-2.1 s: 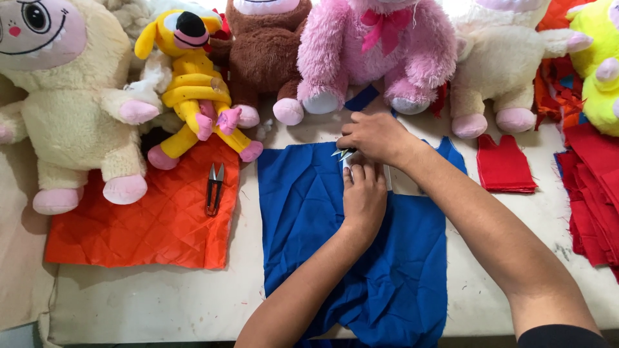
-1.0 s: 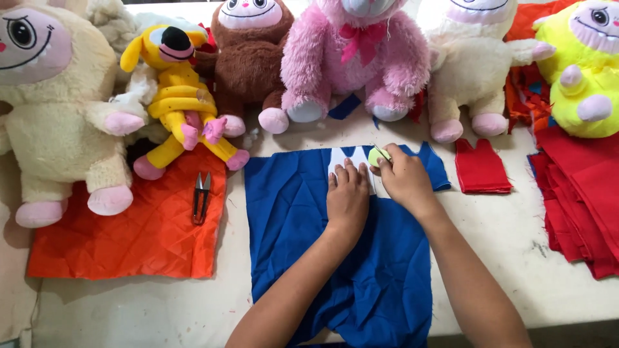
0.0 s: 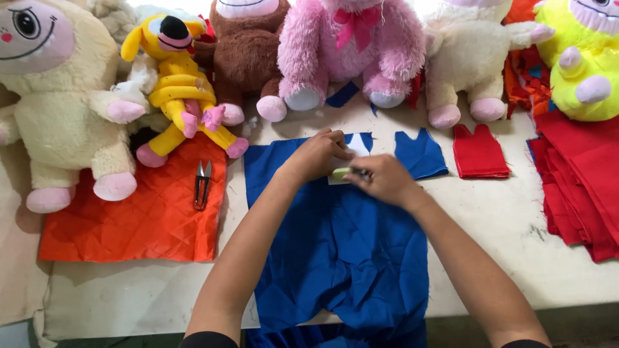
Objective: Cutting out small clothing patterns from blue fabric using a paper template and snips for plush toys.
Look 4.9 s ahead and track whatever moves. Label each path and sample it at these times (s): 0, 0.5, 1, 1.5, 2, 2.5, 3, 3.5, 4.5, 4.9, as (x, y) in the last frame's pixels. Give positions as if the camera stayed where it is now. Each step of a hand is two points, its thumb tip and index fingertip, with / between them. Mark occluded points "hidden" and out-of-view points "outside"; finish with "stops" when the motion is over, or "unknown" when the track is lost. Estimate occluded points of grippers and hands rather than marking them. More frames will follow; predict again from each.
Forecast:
yellow-green tailor's chalk: (341, 174) (337, 181) (331, 183) (366, 180) (383, 177) (385, 139) (330, 149) (330, 161) (330, 185) (334, 122)
snips with red and green handles: (359, 173) (351, 186) (342, 192) (378, 183) (397, 177) (403, 144) (328, 135) hidden hidden hidden
left hand: (345, 168)/(351, 158) (344, 174)/(353, 159) (344, 175)/(353, 158) (347, 180)/(353, 159) (347, 181)/(353, 160) (349, 177)/(353, 162) (348, 190)/(354, 170) (355, 190)/(363, 177) (362, 188)/(363, 168) (354, 180)/(355, 163)
right hand: (345, 179)/(348, 172) (344, 182)/(346, 184) (348, 183)/(340, 186) (388, 178)/(379, 179) (405, 178)/(389, 173) (384, 144)/(394, 151) (334, 146)/(345, 146) (325, 151)/(332, 151) (321, 172)/(332, 180) (339, 120)/(345, 127)

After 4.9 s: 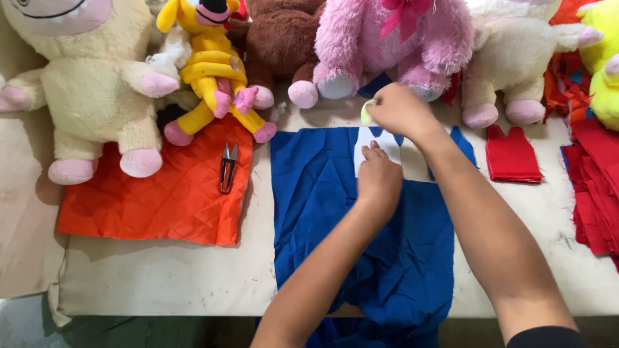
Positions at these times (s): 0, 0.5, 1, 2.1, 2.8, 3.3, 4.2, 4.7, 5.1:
large blue fabric sheet: (387, 246) (387, 246) (387, 246) (387, 246) (369, 223) (378, 214) (376, 217) (376, 221) (379, 217)
white paper template: (375, 148) (383, 103) (418, 72) (380, 93) (397, 81) stops
yellow-green tailor's chalk: (368, 112) (424, 107) (393, 120) (383, 107) (393, 102) stops
snips with red and green handles: hidden (431, 129) (405, 136) (397, 106) (410, 129) (437, 106) (454, 104) (413, 131) (404, 130)
left hand: (378, 174)/(380, 157) (347, 142)/(334, 111) (367, 134)/(362, 131) (356, 144)/(354, 125) (357, 145)/(372, 122) (364, 133)/(382, 109) (383, 127)/(401, 118) (385, 134)/(396, 113) (394, 136)/(400, 101)
right hand: (374, 110)/(377, 119) (423, 115)/(419, 129) (379, 130)/(384, 130) (383, 109)/(401, 101) (389, 138)/(385, 121) (402, 124)/(403, 103) (444, 109)/(422, 105) (423, 118)/(423, 153) (411, 116)/(416, 151)

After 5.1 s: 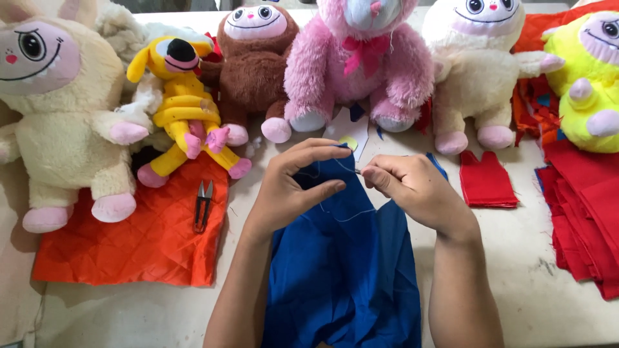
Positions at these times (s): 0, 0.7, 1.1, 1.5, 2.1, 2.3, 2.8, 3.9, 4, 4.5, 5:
snips with red and green handles: (360, 172) (356, 168) (352, 165) (346, 161) (340, 157) hidden hidden (339, 163) (338, 161) (344, 171) (387, 146)
left hand: (346, 182)/(347, 149) (343, 179)/(342, 144) (343, 182)/(342, 143) (340, 180)/(338, 140) (338, 176)/(334, 134) (343, 179)/(338, 135) (347, 183)/(341, 134) (351, 195)/(347, 137) (348, 195)/(345, 135) (350, 201)/(345, 133) (350, 199)/(354, 139)
right hand: (364, 160)/(374, 191) (360, 158)/(368, 190) (356, 153)/(360, 189) (349, 150)/(348, 185) (349, 148)/(344, 181) (348, 150)/(342, 184) (348, 150)/(346, 188) (351, 155)/(343, 187) (351, 153)/(342, 187) (349, 151)/(349, 188) (351, 161)/(357, 145)

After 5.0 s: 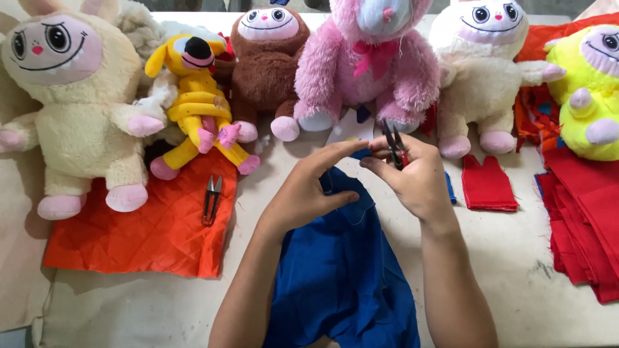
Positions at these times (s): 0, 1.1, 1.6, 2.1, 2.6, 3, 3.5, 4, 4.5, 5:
large blue fabric sheet: (340, 259) (348, 251) (343, 244) (343, 244) (344, 240) (347, 238) (344, 242) (355, 165) (344, 170) (355, 152)
snips with red and green handles: (396, 147) (415, 145) (418, 139) (418, 140) (422, 139) (423, 138) (400, 162) (442, 140) (443, 141) (433, 154)
left hand: (359, 196)/(365, 139) (347, 192)/(348, 176) (337, 182)/(340, 146) (329, 169)/(339, 161) (334, 168)/(333, 133) (333, 172)/(343, 151) (321, 147)/(338, 134) (379, 210)/(360, 192) (290, 186)/(313, 188) (366, 235)/(356, 232)
right hand: (360, 160)/(366, 145) (377, 160)/(382, 154) (385, 148)/(387, 141) (385, 150)/(385, 139) (391, 149)/(389, 140) (389, 147)/(391, 138) (360, 171)/(375, 180) (414, 140)/(425, 171) (416, 135)/(434, 175) (396, 163)/(426, 187)

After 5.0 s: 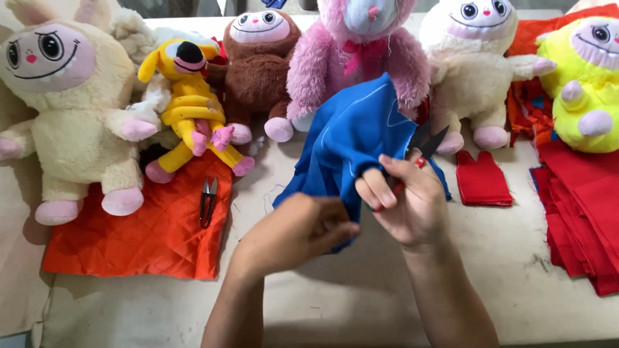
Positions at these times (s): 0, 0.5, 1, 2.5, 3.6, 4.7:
large blue fabric sheet: (343, 150) (325, 218) (329, 202) (332, 218) (335, 170) (298, 148)
snips with red and green handles: (420, 150) (402, 170) (402, 150) (387, 171) (424, 148) (375, 161)
left hand: (355, 232)/(347, 229) (336, 196)/(319, 198) (299, 161)/(315, 157) (314, 156)/(322, 142) (364, 241)/(379, 242) (280, 150)/(295, 134)
right hand: (385, 160)/(414, 182) (374, 196)/(360, 187) (363, 169)/(356, 160) (352, 192)/(354, 196) (392, 148)/(378, 162) (350, 162)/(348, 176)

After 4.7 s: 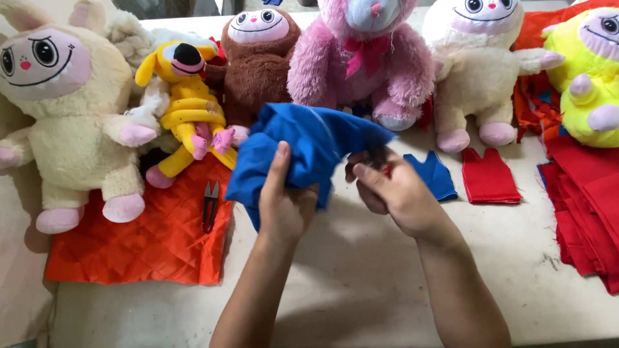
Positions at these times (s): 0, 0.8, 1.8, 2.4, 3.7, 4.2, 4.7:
large blue fabric sheet: (300, 150) (296, 145) (296, 148) (296, 147) (288, 145) (303, 149) (311, 149)
snips with red and green handles: (379, 162) (345, 182) (345, 182) (346, 181) (342, 180) (355, 183) (361, 181)
left hand: (281, 152)/(296, 135) (309, 150)/(302, 123) (326, 165)/(311, 128) (327, 164)/(313, 127) (321, 160)/(323, 134) (357, 181)/(344, 146) (351, 183)/(348, 148)
right hand: (354, 164)/(352, 178) (359, 162)/(328, 195) (356, 164)/(337, 195) (357, 164)/(337, 196) (352, 169)/(331, 199) (365, 166)/(347, 200) (371, 165)/(354, 198)

